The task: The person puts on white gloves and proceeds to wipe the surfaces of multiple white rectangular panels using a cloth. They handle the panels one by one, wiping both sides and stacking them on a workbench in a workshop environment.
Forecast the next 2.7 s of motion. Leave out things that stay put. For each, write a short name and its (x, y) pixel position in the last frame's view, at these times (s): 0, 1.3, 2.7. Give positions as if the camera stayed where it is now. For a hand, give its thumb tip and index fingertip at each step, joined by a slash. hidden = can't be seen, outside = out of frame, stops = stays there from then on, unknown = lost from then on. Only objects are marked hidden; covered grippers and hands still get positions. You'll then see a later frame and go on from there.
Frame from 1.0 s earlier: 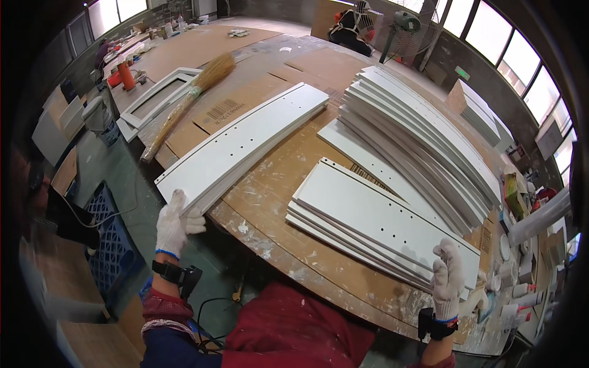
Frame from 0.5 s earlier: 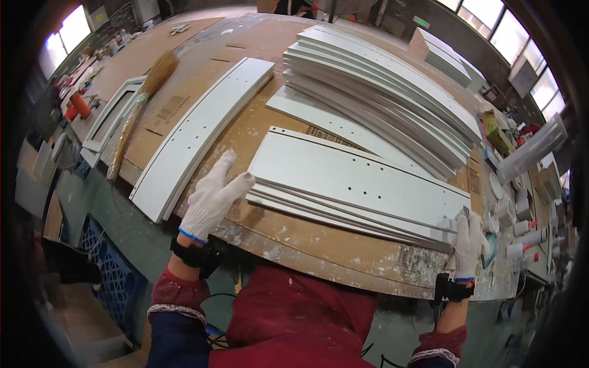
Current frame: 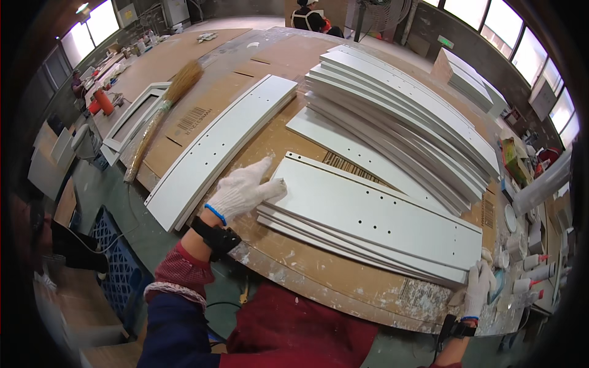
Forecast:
white rectangular panel with drilled holes: (377, 213) (247, 115) (236, 137)
white rectangular panel with drilled holes: hidden (364, 278) (362, 226)
left hand: (282, 183)/(261, 158) (269, 94)/(254, 83) (254, 214)/(255, 208)
right hand: (476, 269)/(478, 265) (477, 282)/(484, 277) (467, 273)/(476, 260)

